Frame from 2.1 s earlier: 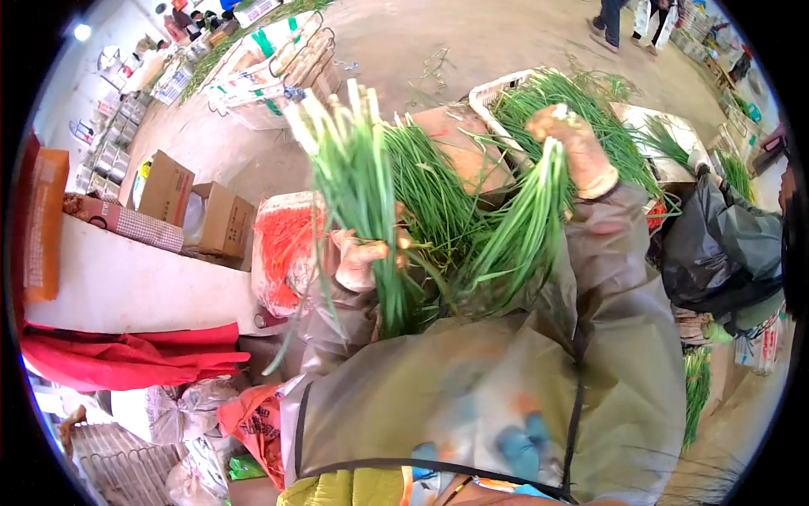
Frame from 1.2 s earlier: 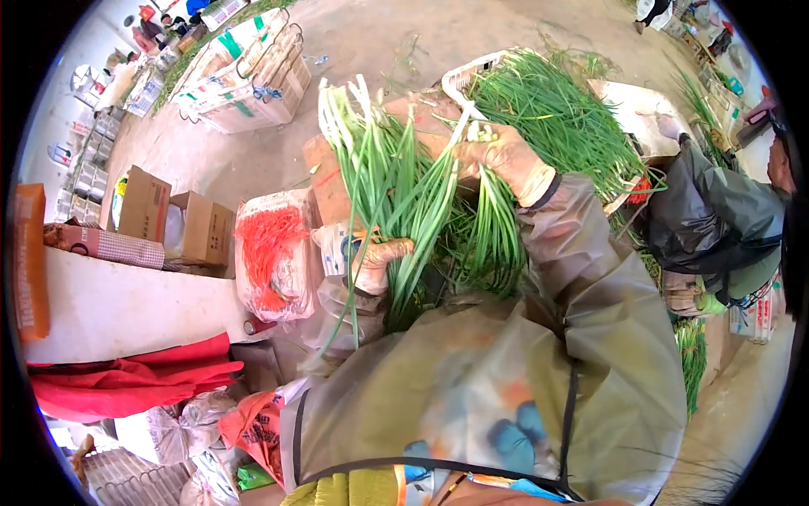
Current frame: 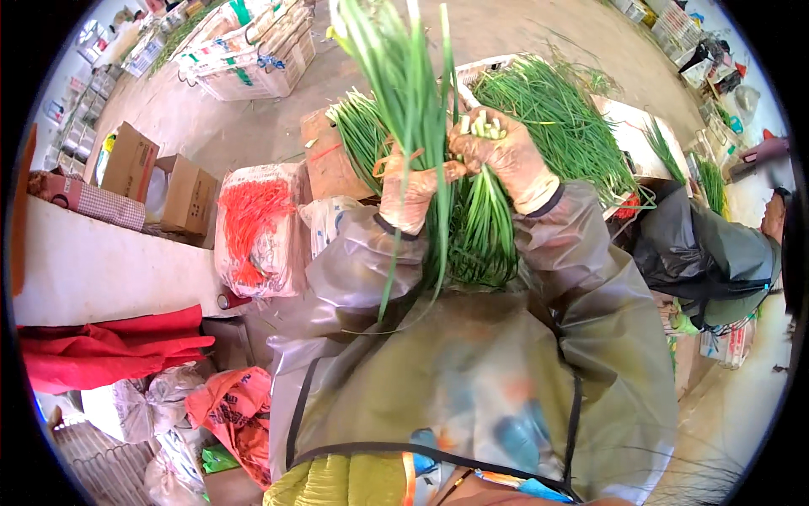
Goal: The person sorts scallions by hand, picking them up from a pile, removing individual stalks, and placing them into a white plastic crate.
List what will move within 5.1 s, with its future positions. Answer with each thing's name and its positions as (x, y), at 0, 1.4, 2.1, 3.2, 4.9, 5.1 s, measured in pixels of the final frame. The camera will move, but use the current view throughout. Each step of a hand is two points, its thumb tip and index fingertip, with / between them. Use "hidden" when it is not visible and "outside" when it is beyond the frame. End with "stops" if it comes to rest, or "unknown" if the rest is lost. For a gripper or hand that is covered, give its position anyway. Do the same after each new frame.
bunch of scallions: (411, 108) (412, 116) (377, 133) (370, 188) (236, 242) (252, 238)
bunch of scallions: (484, 209) (478, 212) (484, 215) (472, 205) (552, 168) (569, 149)
left hand: (457, 169)/(442, 140) (445, 172)/(429, 142) (423, 172)/(414, 156) (376, 256)/(389, 210) (259, 272)/(260, 233) (268, 270)/(273, 231)
right hand: (461, 138)/(463, 124) (446, 151)/(445, 141) (458, 146)/(458, 138) (467, 120)/(457, 116) (567, 87)/(565, 85) (592, 77)/(587, 68)

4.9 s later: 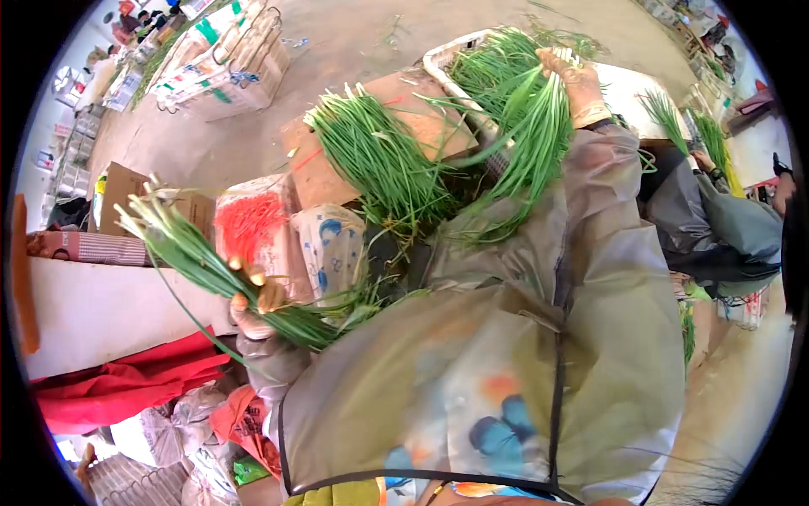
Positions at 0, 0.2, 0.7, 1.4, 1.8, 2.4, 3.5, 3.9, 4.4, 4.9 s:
bunch of scallions: (221, 272) (237, 264) (271, 239) (268, 217) (279, 223) (288, 221) (347, 211) (370, 234) stops
bunch of scallions: (537, 145) (553, 123) (444, 59) (396, 159) (383, 154) hidden hidden hidden hidden hidden
left hand: (247, 297)/(242, 259) (256, 292)/(257, 254) (287, 256)/(294, 225) (283, 252)/(295, 226) (288, 246)/(302, 219) (298, 243)/(311, 218) (344, 277)/(375, 243) (367, 284)/(382, 252) (361, 283)/(379, 254) (367, 284)/(369, 244)
right hand: (542, 55)/(540, 53) (567, 40)/(561, 32) outside (342, 98)/(341, 98) (406, 121)/(401, 119) (386, 132)/(389, 134) (370, 164)/(360, 155) (435, 171)/(430, 173) (473, 171)/(473, 163) (421, 155)/(410, 170)

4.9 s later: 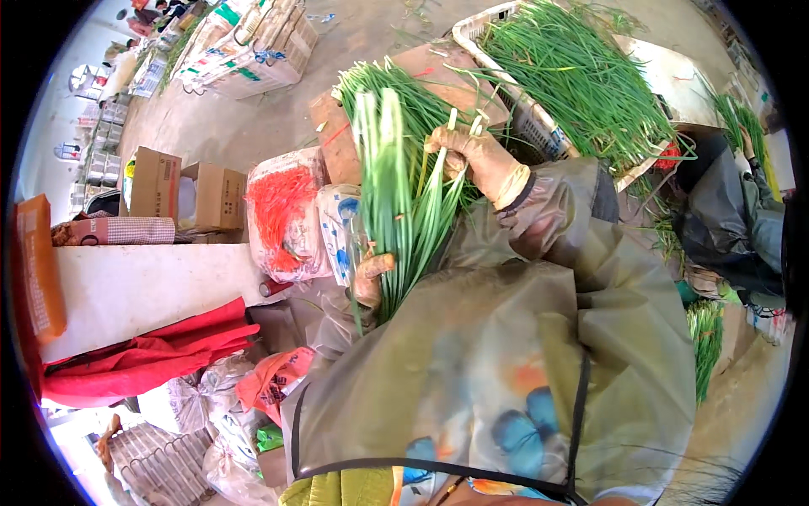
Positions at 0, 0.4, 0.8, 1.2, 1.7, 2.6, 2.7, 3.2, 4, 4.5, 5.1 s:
bunch of scallions: (389, 209) (318, 235) (412, 192) (370, 192) (353, 194) (397, 192) (399, 191) (413, 196) (395, 204) (406, 182) (437, 156)
small bunch of scallions: (439, 196) (496, 171) (479, 180) (456, 188) (507, 154) (536, 189) (529, 181) (478, 200) (497, 190) (497, 183) (479, 193)
left hand: (391, 259)/(395, 218) (337, 276)/(359, 239) (414, 250)/(424, 207) (379, 236)/(389, 208) (344, 231)/(381, 201) (387, 220)/(400, 213) (391, 219)/(404, 215) (409, 200)/(412, 189) (397, 185)/(398, 177) (416, 187)/(410, 173) (460, 175)/(443, 154)
right hand: (446, 127)/(436, 143) (551, 76)/(545, 84) (446, 119)/(451, 120) (461, 112)/(455, 120) (499, 91)/(491, 101) (523, 106)/(520, 99) (500, 114)/(498, 109) (437, 143)/(434, 148) (489, 141)/(485, 134) (494, 110)/(482, 117) (459, 133)/(453, 130)

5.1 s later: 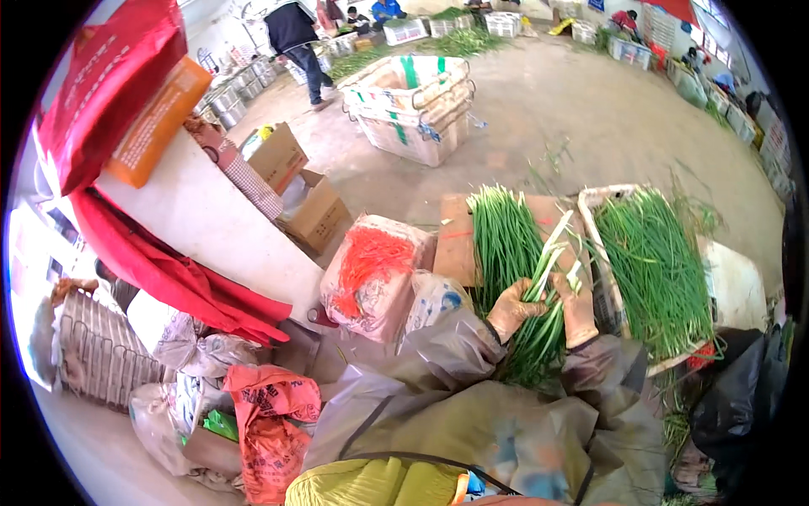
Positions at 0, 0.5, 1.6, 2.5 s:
small bunch of scallions: (551, 329) (549, 323) (546, 335) (588, 302)
left hand: (545, 310)/(540, 289) (545, 302)/(543, 284) (537, 301)/(554, 296) (555, 340)/(559, 337)
right hand: (559, 278)/(555, 274) (542, 277)/(545, 274) (549, 287)/(549, 285) (629, 225)/(619, 226)

